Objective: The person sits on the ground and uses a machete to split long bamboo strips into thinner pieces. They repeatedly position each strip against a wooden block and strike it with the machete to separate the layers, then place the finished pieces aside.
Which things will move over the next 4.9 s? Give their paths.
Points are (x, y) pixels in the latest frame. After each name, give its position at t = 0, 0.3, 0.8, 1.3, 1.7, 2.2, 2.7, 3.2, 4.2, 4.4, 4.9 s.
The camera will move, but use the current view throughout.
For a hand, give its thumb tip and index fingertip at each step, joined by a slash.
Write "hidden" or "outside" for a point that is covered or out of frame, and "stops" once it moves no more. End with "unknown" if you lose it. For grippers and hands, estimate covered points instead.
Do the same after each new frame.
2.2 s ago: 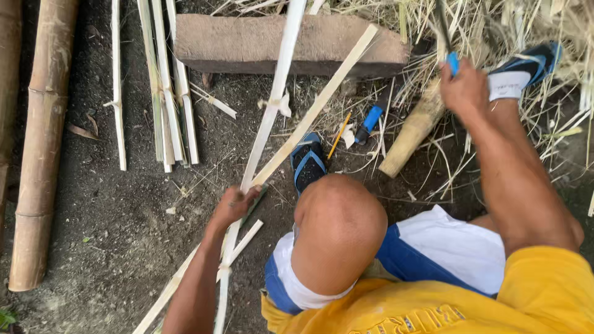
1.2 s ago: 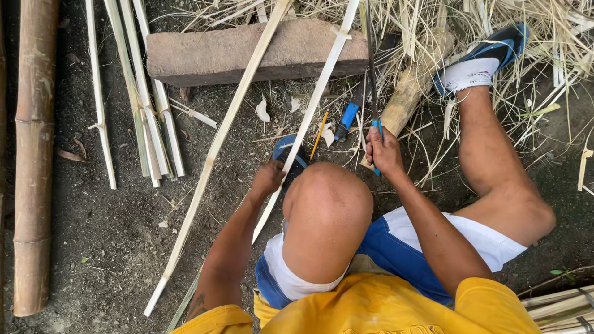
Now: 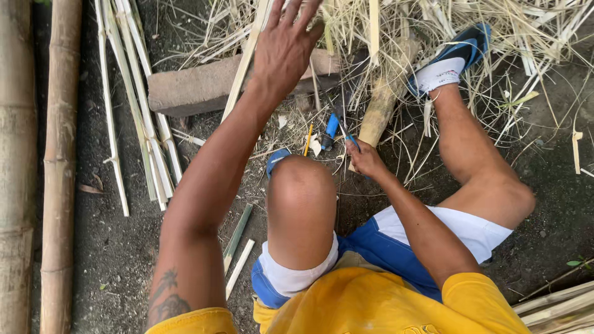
machete with blue handle: (332, 109) (312, 96) (305, 87) (299, 87) (271, 106) (296, 76) (377, 38) (266, 142) (280, 108) (330, 69) (332, 65)
long bamboo strip with green outer skin: (243, 67) (243, 67) (245, 102) (234, 145) (230, 174) (228, 165) (222, 196) (224, 182) (215, 196) (207, 206) (204, 208)
left hand: (297, 47)/(313, 32) (280, 78)/(285, 63) (242, 149)/(239, 151) (266, 154)/(263, 145) (265, 161)/(264, 164) (266, 158)/(264, 152) (245, 196)/(243, 191) (258, 170)/(259, 175) (240, 191)/(239, 195) (231, 204)/(230, 204) (233, 198)/(230, 202)
right hand: (348, 141)/(350, 154) (339, 144)/(347, 150) (330, 135)/(338, 132) (326, 132)/(336, 127) (304, 144)/(321, 138) (322, 113)/(339, 114) (375, 75)/(387, 80) (311, 147)/(326, 136) (325, 131)/(341, 122) (347, 105)/(359, 108) (349, 104)/(365, 106)

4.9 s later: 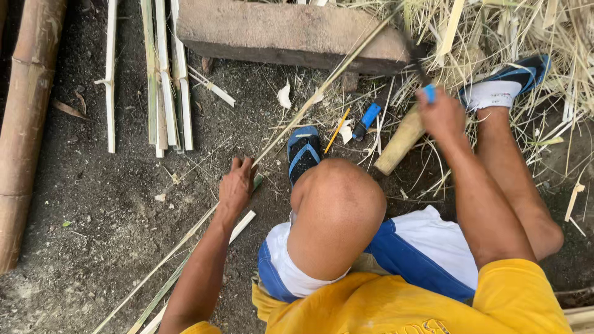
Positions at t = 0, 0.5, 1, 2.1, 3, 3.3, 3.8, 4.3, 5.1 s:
machete with blue handle: (412, 51) (327, 108) (333, 106) (334, 89) (392, 52) (404, 46) (376, 44) (362, 91) (408, 71)
long bamboo strip with green outer skin: (246, 171) (266, 161) (272, 160) (270, 163) (237, 181) (233, 187) (225, 189) (117, 19) (333, 63)
left hand: (258, 164)/(252, 166) (295, 138)/(286, 140) (285, 152)/(278, 152) (284, 152)/(280, 151) (277, 145)/(268, 148) (266, 150)/(259, 147) (284, 109)/(293, 103) (202, 54)/(211, 46) (318, 111)/(308, 98)
right hand: (415, 99)/(428, 106) (364, 140)/(382, 136) (383, 124)/(401, 120) (371, 114)/(387, 115) (399, 104)/(416, 108) (413, 92)/(428, 97) (398, 101)/(414, 98) (386, 146)/(401, 144) (398, 128)/(408, 132)

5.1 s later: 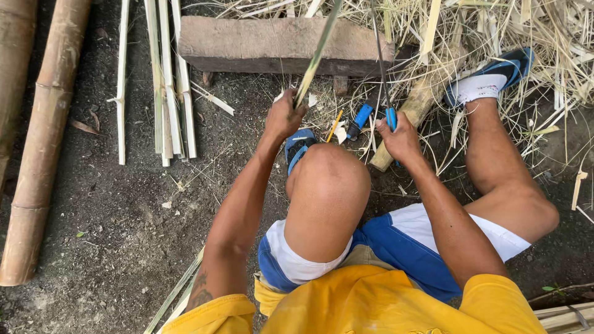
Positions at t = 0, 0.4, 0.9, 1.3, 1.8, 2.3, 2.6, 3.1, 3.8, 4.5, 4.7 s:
machete with blue handle: (382, 70) (345, 77) (298, 107) (354, 55) (361, 57) (394, 43) (288, 126) (323, 95) (342, 70) (292, 138) (299, 121)
long bamboo strip with green outer skin: (314, 65) (278, 129) (277, 147) (278, 134) (255, 168) (253, 172) (273, 163) (262, 166) (261, 171) (272, 159) (273, 163)
left hand: (302, 109)/(294, 99) (282, 133)/(276, 121) (282, 145)/(280, 151) (295, 109)/(292, 107) (263, 163)/(257, 167) (257, 168)/(258, 177) (287, 143)/(286, 150) (268, 159)/(269, 164) (271, 160)/(264, 169) (284, 147)/(283, 155) (282, 151)/(280, 156)
right hand: (377, 122)/(388, 126) (365, 123)/(377, 124) (345, 127)/(359, 128) (367, 94)/(380, 101) (366, 96)/(384, 100) (399, 77)/(420, 77) (334, 154)/(350, 145) (371, 115)/(388, 112) (361, 117)/(379, 116) (343, 144)/(359, 140) (343, 142)/(358, 137)

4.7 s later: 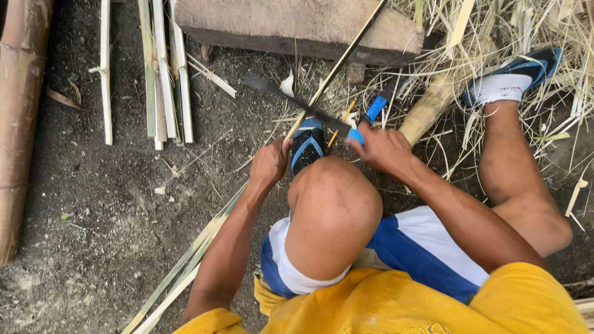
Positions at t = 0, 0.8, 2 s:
machete with blue handle: (308, 109) (333, 82) (345, 84)
long bamboo strip with green outer skin: (277, 153) (280, 146) (264, 158)
left hand: (287, 142)/(284, 146) (312, 111)/(309, 112) (284, 146)/(273, 146)
right hand: (355, 137)/(371, 132) (365, 120)/(382, 114) (378, 125)/(394, 121)

